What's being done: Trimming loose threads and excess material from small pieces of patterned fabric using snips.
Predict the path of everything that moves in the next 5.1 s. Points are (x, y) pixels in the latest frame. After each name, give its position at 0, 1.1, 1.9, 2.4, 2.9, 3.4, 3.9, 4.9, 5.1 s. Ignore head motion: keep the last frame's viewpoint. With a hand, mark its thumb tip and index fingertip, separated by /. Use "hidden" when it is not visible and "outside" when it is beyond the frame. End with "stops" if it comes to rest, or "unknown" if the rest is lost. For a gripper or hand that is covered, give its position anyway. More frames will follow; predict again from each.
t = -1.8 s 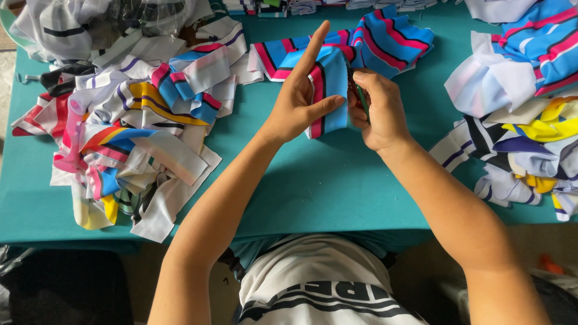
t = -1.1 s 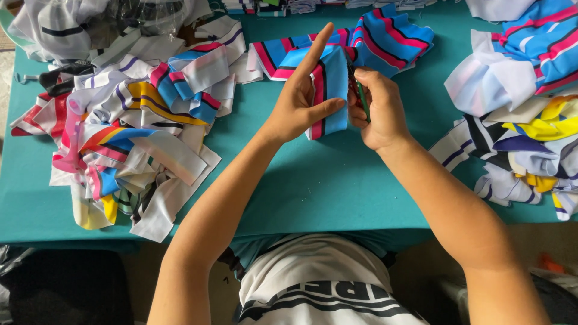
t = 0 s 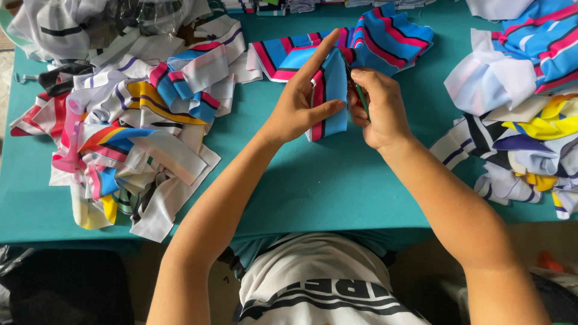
blue and pink striped fabric: (348, 52) (343, 67) (360, 42) (357, 82) (364, 72) (356, 74) (372, 59) (381, 56) (380, 51)
green-handled thread snips: (357, 88) (398, 58) (477, 57) (415, 62) (448, 19) (413, 32) (342, 89) (340, 62) hidden
left hand: (346, 101)/(335, 34) (275, 49)/(274, 23) (285, 50)/outside (303, 69)/(308, 46) (285, 48)/(296, 21) (293, 49)/(296, 18) (323, 69)/(325, 37) (330, 59)/(335, 27) (331, 64)/(331, 28)
right hand: (355, 73)/(358, 94) (387, 58)/(392, 57) (477, 32)/(471, 21) (387, 77)/(417, 73) (435, 30)/(439, 34) (394, 41)/(386, 59) (344, 73)/(344, 109) (342, 44)/(343, 73) (341, 56)/(348, 82)

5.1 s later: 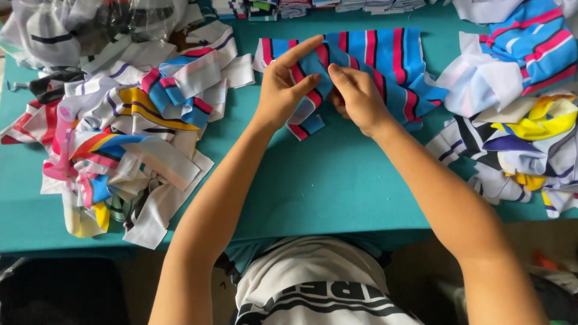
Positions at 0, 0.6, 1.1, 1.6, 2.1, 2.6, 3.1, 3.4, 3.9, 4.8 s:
blue and pink striped fabric: (370, 63) (360, 65) (353, 66) (355, 66) (356, 66) (358, 64) stops
left hand: (323, 76)/(321, 41) (324, 79)/(320, 39) (319, 79)/(316, 36) (327, 85)/(322, 37) (327, 84)/(320, 34) (331, 89)/(325, 37) (331, 93)/(327, 37) (332, 93)/(326, 37) (335, 97)/(329, 38) (337, 103)/(331, 39)
right hand: (332, 68)/(340, 93) (336, 70)/(343, 98) (335, 72)/(344, 99) (337, 71)/(345, 98) (338, 71)/(347, 96) (340, 69)/(348, 96) (339, 67)/(346, 95) (340, 67)/(348, 95) stops

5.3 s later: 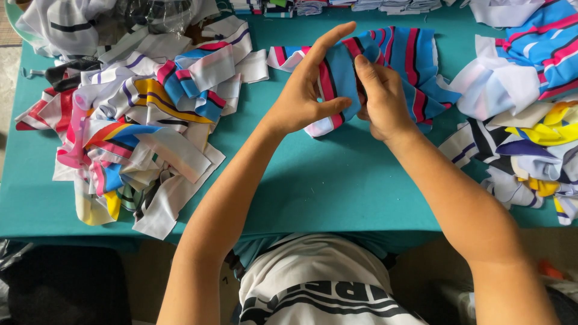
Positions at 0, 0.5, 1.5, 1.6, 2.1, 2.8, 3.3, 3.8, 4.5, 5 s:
blue and pink striped fabric: (379, 56) (358, 71) (363, 74) (368, 70) (373, 57) (378, 60) (376, 58) (375, 58) (374, 57) (379, 55)
green-handled thread snips: hidden hidden (402, 72) (420, 58) (352, 85) (350, 82) (350, 81) (351, 79) (352, 79) (357, 79)
left hand: (352, 101)/(350, 27) (331, 72)/(326, 25) (313, 73)/(310, 46) (312, 65)/(314, 39) (329, 61)/(325, 18) (340, 71)/(326, 20) (343, 71)/(330, 19) (347, 76)/(335, 19) (348, 77)/(337, 19) (350, 83)/(342, 24)
right hand: (359, 58)/(364, 90) (366, 67)/(381, 76) (394, 90)/(404, 72) (413, 63)/(412, 56) (355, 65)/(340, 97) (352, 62)/(360, 93) (353, 61)/(360, 91) (355, 60)/(362, 91) (356, 59)/(364, 90) (362, 57)/(365, 90)

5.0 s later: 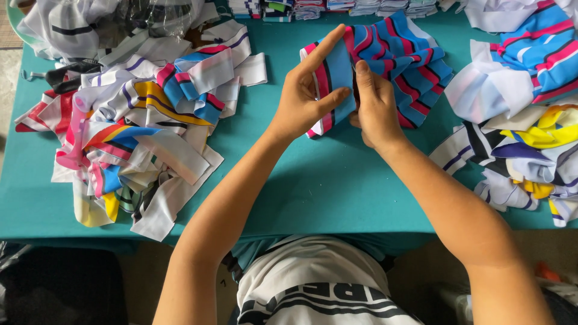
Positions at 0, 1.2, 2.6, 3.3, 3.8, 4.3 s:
blue and pink striped fabric: (377, 61) (384, 62) (373, 73) (374, 62) (377, 62) (380, 60)
green-handled thread snips: (356, 85) (361, 82) (429, 35) (353, 87) (358, 88) (359, 89)
left hand: (349, 89)/(341, 31) (351, 101)/(353, 39) (325, 72)/(334, 46) (337, 75)/(335, 32) (338, 76)/(337, 32) (340, 79)/(339, 32)
right hand: (361, 63)/(363, 95) (366, 60)/(365, 95) (413, 39)/(423, 35) (357, 66)/(359, 99) (360, 79)/(357, 96) (360, 77)/(363, 96)

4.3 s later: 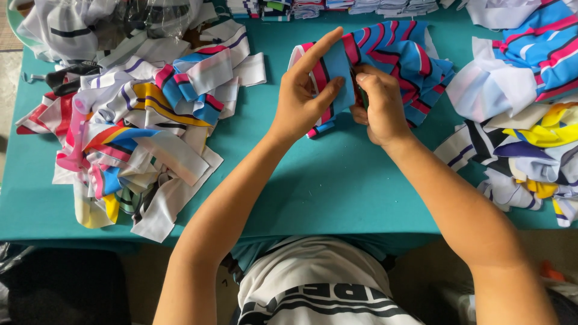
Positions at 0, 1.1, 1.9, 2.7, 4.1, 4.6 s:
blue and pink striped fabric: (379, 60) (377, 57) (382, 55) (383, 54) (358, 72) (376, 52)
green-handled thread snips: (359, 88) (360, 88) (365, 87) (368, 86) (409, 60) (368, 75)
left hand: (340, 79)/(337, 32) (345, 83)/(338, 28) (348, 94)/(347, 33) (344, 99)/(349, 37) (308, 70)/(320, 47) (327, 69)/(321, 38)
right hand: (359, 76)/(363, 96) (360, 74)/(362, 93) (364, 71)/(367, 92) (367, 67)/(363, 93) (394, 67)/(403, 65) (357, 74)/(358, 83)

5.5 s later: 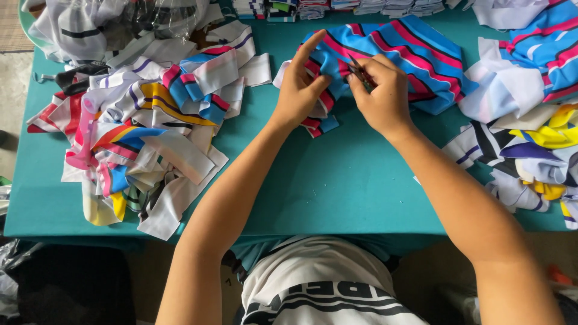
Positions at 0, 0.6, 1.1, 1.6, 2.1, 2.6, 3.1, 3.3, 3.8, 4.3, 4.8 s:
blue and pink striped fabric: (388, 52) (385, 56) (383, 61) (381, 57) (378, 57) (378, 56) (381, 55) stops
green-handled thread snips: (361, 75) (360, 80) (353, 93) hidden hidden hidden hidden hidden hidden hidden hidden
left hand: (326, 78)/(326, 33) (322, 61)/(320, 29) (332, 70)/(323, 29) (328, 77)/(326, 31) (328, 78)/(327, 28) (330, 81)/(329, 29) (344, 76)/(325, 25) (346, 78)/(327, 27) (346, 80)/(329, 26) (347, 83)/(331, 27) (347, 87)/(334, 27)
right hand: (351, 73)/(348, 73) (363, 64)/(351, 96) (355, 67)/(356, 100) (356, 65)/(358, 94) (354, 67)/(363, 96) (356, 66)/(363, 90) stops

